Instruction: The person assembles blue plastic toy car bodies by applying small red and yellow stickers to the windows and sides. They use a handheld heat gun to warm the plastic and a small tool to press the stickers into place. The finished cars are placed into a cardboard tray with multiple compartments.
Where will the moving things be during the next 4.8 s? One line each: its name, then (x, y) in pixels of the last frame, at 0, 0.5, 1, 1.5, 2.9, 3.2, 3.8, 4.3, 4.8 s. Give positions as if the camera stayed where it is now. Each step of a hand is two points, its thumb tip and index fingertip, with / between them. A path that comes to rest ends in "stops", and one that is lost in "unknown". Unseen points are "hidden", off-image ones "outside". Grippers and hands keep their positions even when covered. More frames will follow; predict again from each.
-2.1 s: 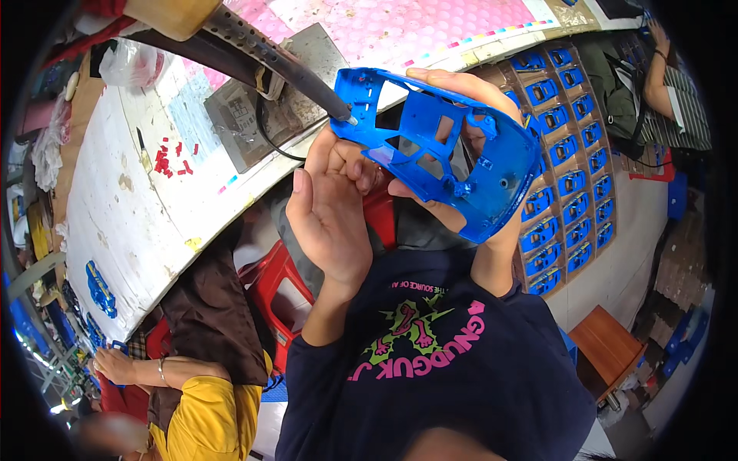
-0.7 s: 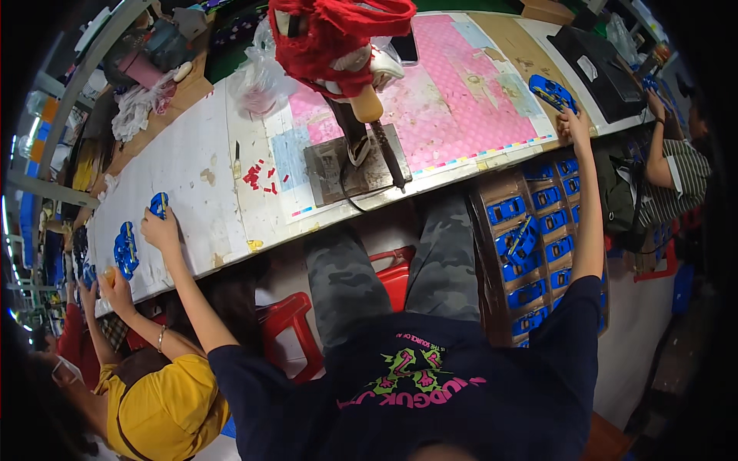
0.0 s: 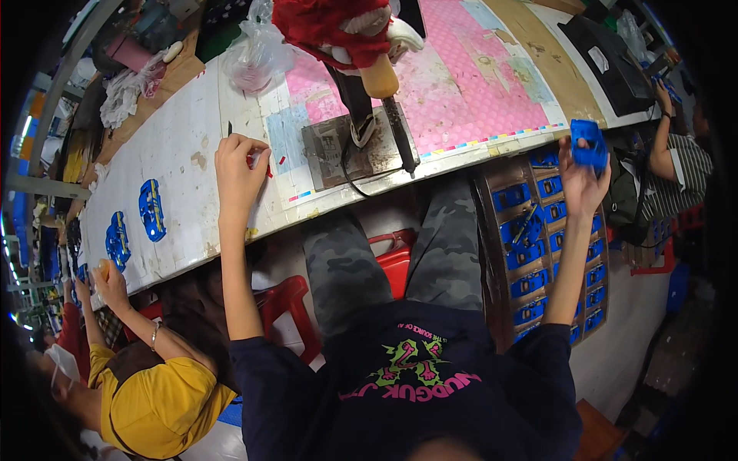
blue toy car body: (588, 146) (506, 315) (478, 332) (474, 340) (481, 348) (479, 348) (491, 330) (481, 328) (458, 336)
small red taillight piece: hidden hidden (455, 322) (455, 334) hidden hidden (469, 344) hidden hidden
left hand: (265, 154)/(262, 149) (280, 235)/(270, 227) (444, 326)/(454, 314) (438, 337)/(450, 332) (443, 358)/(462, 355) (440, 362)/(462, 354) (460, 340)/(487, 328) (440, 346)/(466, 337) (387, 309)/(395, 304)
right hand: (606, 154)/(581, 135) (537, 334)/(495, 295) (496, 374)/(467, 324) (485, 380)/(466, 334) (503, 381)/(474, 337) (502, 378)/(469, 339) (501, 364)/(465, 314) (505, 353)/(459, 319) (488, 355)/(441, 329)

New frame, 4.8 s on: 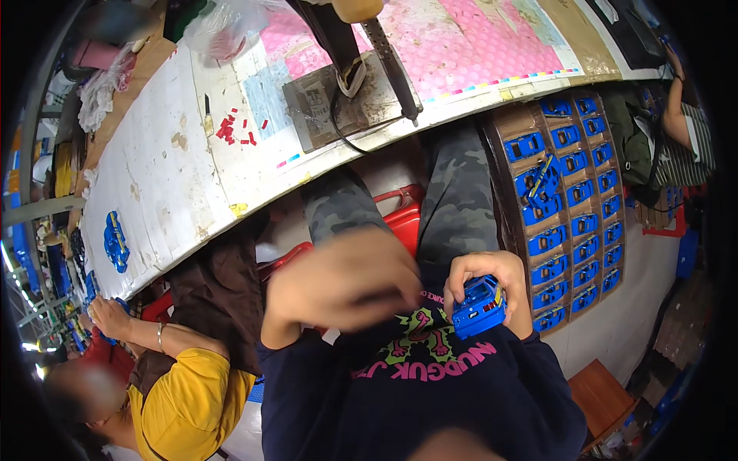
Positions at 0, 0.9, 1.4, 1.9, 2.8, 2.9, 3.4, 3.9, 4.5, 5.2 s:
blue toy car body: (477, 307) (469, 306) (477, 313) (482, 310) (485, 312) (487, 315) (488, 312) (494, 312) (494, 305) (443, 184)
small red taillight piece: hidden (261, 135) (454, 311) (456, 318) (462, 324) (464, 329) (467, 325) (466, 333) hidden hidden
left hand: (394, 287)/(403, 281) (259, 145)/(256, 141) (433, 321)/(444, 305) (435, 327)/(447, 312) (439, 333)/(455, 318) (443, 331)/(458, 322) (448, 325)/(462, 320) (465, 346)/(484, 305) (471, 333)/(474, 314) (392, 194)/(387, 197)
right hand: (511, 327)/(458, 301) (499, 333)/(450, 297) (503, 347)/(460, 295) (498, 348)/(463, 291) (503, 350)/(466, 292) (507, 353)/(464, 293) (503, 354)/(464, 290) (508, 354)/(467, 286) (516, 347)/(466, 275) (456, 226)/(460, 162)

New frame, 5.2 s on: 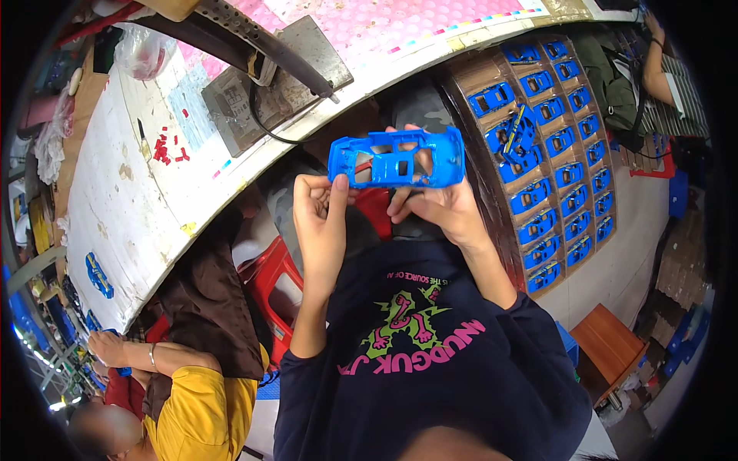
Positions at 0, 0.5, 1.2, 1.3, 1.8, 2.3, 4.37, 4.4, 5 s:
blue toy car body: (397, 159) (398, 109) (405, 117) (407, 118) (409, 122) (410, 116) (404, 118) (404, 119) (404, 200)
left hand: (340, 179)/(337, 183) (298, 148)/(333, 123) (272, 143)/(325, 100) (270, 142)/(323, 99) (269, 154)/(324, 104) (266, 153)/(326, 106) (261, 155)/(329, 107) (263, 154)/(329, 108) (385, 213)/(349, 191)
right hand: (415, 206)/(414, 129) (386, 152)/(416, 82) (393, 151)/(416, 65) (394, 150)/(418, 64) (395, 150)/(416, 66) (391, 150)/(418, 60) (384, 143)/(403, 54) (388, 145)/(405, 57) (485, 201)/(418, 176)

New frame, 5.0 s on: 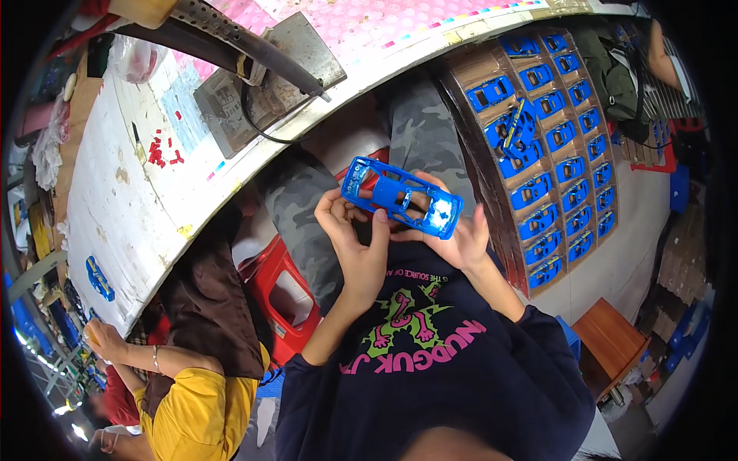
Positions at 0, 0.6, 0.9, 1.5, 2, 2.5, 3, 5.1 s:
blue toy car body: (401, 198) (449, 229) (439, 232) (387, 240) (105, 224) (108, 241) stops
blue toy car body: hidden hidden hidden outside outside outside outside (476, 322)
small red taillight piece: hidden hidden hidden hidden hidden (192, 110) (191, 109) (422, 288)
left hand: (383, 211)/(345, 189) (437, 269)/(425, 217) (431, 262)/(424, 218) (403, 268)/(372, 214) (112, 215)/(97, 226) (123, 186)/(115, 181) (178, 127)/(174, 121) (398, 305)/(391, 301)
right hand: (484, 198)/(416, 172) (471, 182)/(441, 196) (460, 183)/(431, 197) (433, 193)/(386, 215) outside outside outside (534, 285)/(443, 265)

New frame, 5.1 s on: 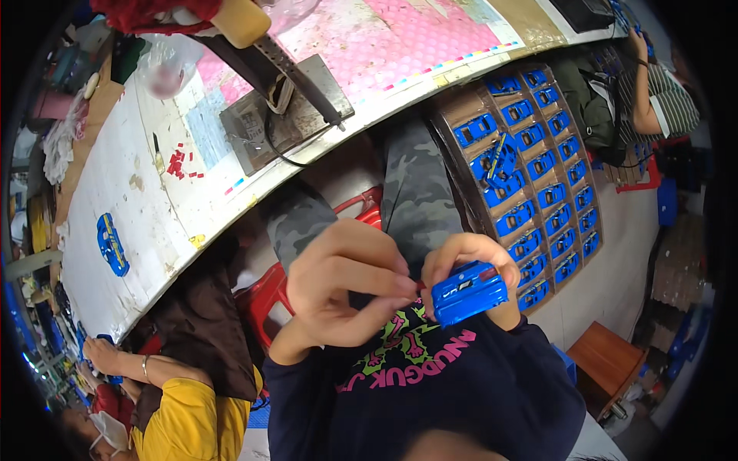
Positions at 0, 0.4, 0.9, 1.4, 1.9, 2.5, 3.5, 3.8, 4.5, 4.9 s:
blue toy car body: (468, 293) (465, 302) (466, 310) (475, 309) (481, 305) (476, 295) (394, 133) (394, 129) (404, 142) (404, 142)
small red taillight piece: (420, 286) (435, 308) (442, 320) (449, 331) (460, 327) hidden hidden hidden hidden hidden
left hand: (402, 289)/(398, 279) (423, 314)/(429, 306) (422, 331)/(440, 318) (440, 348)/(458, 297) (452, 339)/(459, 310) (450, 326)/(460, 300) (317, 176)/(339, 149) (300, 173)/(336, 137) (294, 175)/(342, 131) (294, 172)/(345, 130)
right hand: (514, 271)/(437, 268) (514, 292)/(425, 280) (521, 308)/(434, 292) (524, 313)/(441, 271) (530, 309)/(457, 273) (517, 294)/(429, 262) (380, 168)/(399, 116) (375, 163)/(394, 102) (391, 159)/(397, 92) (392, 157)/(396, 92)

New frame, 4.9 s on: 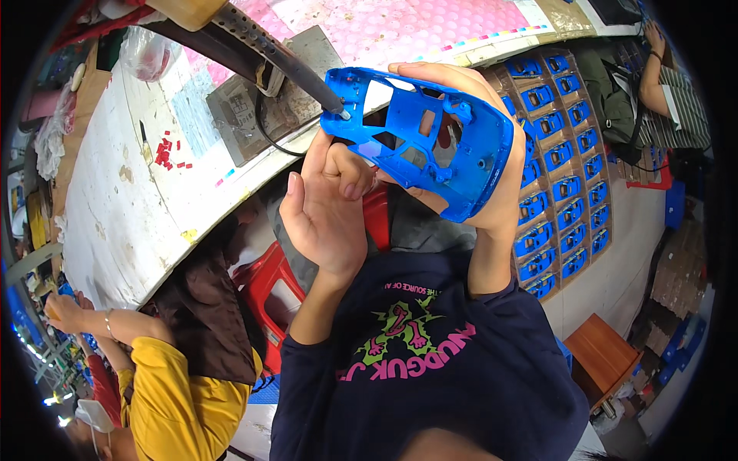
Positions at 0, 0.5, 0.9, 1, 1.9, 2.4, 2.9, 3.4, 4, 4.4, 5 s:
blue toy car body: (419, 137) (418, 137) (418, 139) (418, 138) (419, 138) (412, 137) (452, 234) (454, 263) (463, 247) (464, 245) (451, 247)
left hand: (286, 170)/(347, 116) (283, 167)/(344, 112) (284, 169)/(343, 112) (284, 169)/(343, 112) (285, 166)/(347, 110) (298, 164)/(356, 121) (367, 219)/(382, 200) (388, 221)/(391, 215) (367, 206)/(366, 208) (366, 192)/(364, 180) (392, 210)/(391, 202)
right hand: (403, 154)/(412, 77) (403, 153)/(412, 75) (406, 154)/(413, 75) (406, 154)/(413, 75) (411, 153)/(416, 75) (408, 157)/(414, 86) (441, 260)/(455, 197) (443, 292)/(454, 224) (449, 273)/(466, 208) (452, 272)/(468, 207) (443, 268)/(455, 209)

